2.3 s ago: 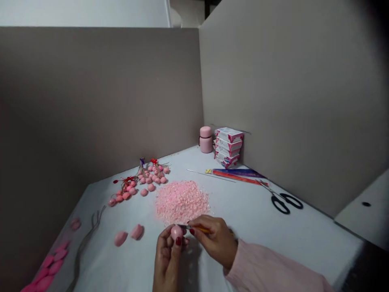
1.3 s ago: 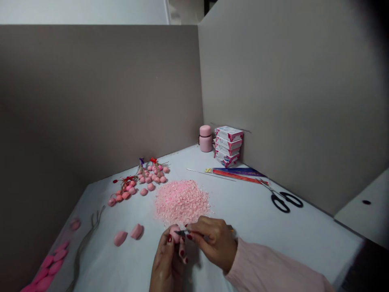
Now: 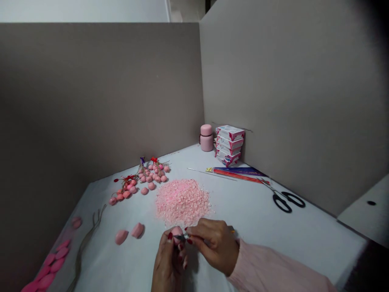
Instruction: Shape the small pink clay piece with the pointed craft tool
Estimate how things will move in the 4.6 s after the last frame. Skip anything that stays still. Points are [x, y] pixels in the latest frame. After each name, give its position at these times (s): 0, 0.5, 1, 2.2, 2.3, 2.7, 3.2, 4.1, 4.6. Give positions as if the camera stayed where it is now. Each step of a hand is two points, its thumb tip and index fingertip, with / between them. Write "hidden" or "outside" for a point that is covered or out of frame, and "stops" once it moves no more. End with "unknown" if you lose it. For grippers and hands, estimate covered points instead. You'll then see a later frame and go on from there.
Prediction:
left hand: [175, 234]/[180, 237] [172, 234]/[175, 239] [174, 233]/[176, 240] [172, 233]/[174, 246] [172, 233]/[174, 245] [179, 235]/[181, 233] [178, 232]/[175, 227] stops
right hand: [190, 236]/[184, 239] [189, 240]/[182, 240] [192, 227]/[187, 229] [190, 241]/[183, 244] [191, 239]/[183, 242] [194, 226]/[188, 227] [191, 238]/[185, 241] [191, 235]/[183, 238] [191, 231]/[185, 233]

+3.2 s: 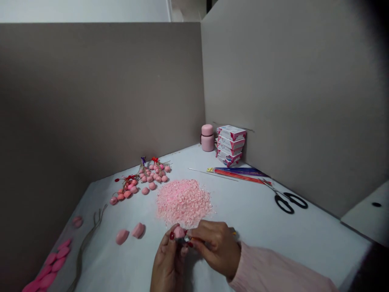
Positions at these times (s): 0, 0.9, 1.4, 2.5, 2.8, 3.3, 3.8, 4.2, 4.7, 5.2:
orange-handled craft knife: [205, 238] [204, 236] [206, 234] [208, 224] [205, 235] [204, 236] [206, 234] [208, 228] [204, 236] [208, 228]
right hand: [192, 239]/[186, 241] [192, 236]/[184, 239] [192, 232]/[186, 233] [195, 223]/[190, 226] [192, 237]/[185, 239] [190, 239]/[184, 241] [191, 234]/[187, 236] [194, 224]/[189, 226] [192, 238]/[185, 239] [194, 228]/[188, 229]

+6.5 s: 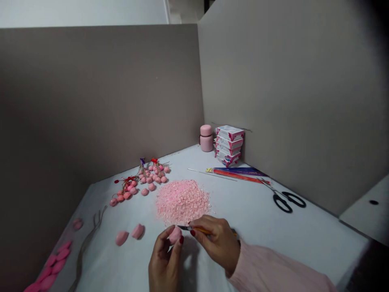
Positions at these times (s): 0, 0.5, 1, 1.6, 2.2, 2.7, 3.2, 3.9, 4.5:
right hand: [192, 229]/[188, 230] [193, 233]/[187, 235] [191, 237]/[186, 238] [189, 236]/[186, 239] [192, 226]/[189, 230] [190, 235]/[185, 239] [192, 229]/[188, 231] [192, 238]/[186, 240] [191, 236]/[186, 237]

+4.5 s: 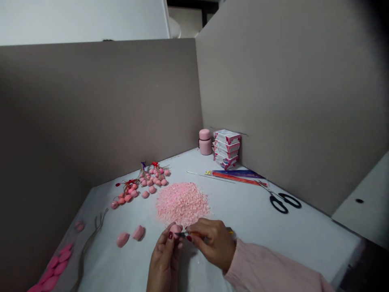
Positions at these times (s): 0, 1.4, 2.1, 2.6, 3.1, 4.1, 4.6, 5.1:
small pink clay piece: [176, 230] [177, 234] [180, 237] [175, 236] [179, 235] [184, 240] [185, 241] [189, 243]
orange-handled craft knife: [202, 234] [202, 231] [206, 226] [205, 228] [209, 221] [212, 233] [213, 233] [214, 227]
left hand: [177, 233]/[173, 225] [179, 236]/[176, 229] [181, 237]/[178, 230] [172, 236]/[176, 226] [182, 237]/[178, 223] [190, 240]/[186, 237] [192, 244]/[188, 237] [194, 245]/[191, 241]
right hand: [190, 235]/[185, 237] [191, 230]/[187, 233] [193, 226]/[189, 229] [192, 224]/[189, 227] [196, 221]/[193, 224] [201, 238]/[198, 241] [202, 239]/[197, 241] [204, 229]/[199, 233]

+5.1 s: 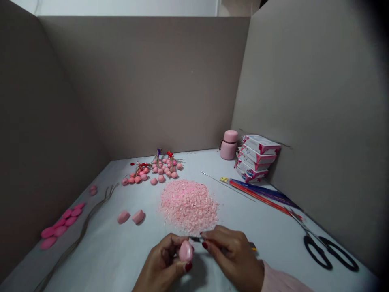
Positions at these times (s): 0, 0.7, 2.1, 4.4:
orange-handled craft knife: [220, 245] [219, 244] [219, 242] [213, 254]
left hand: [191, 257]/[189, 249] [188, 253]/[191, 246] [187, 249]/[190, 244] [186, 241]/[185, 249]
right hand: [206, 242]/[199, 243] [206, 242]/[200, 243] [207, 238]/[202, 240] [200, 255]/[195, 257]

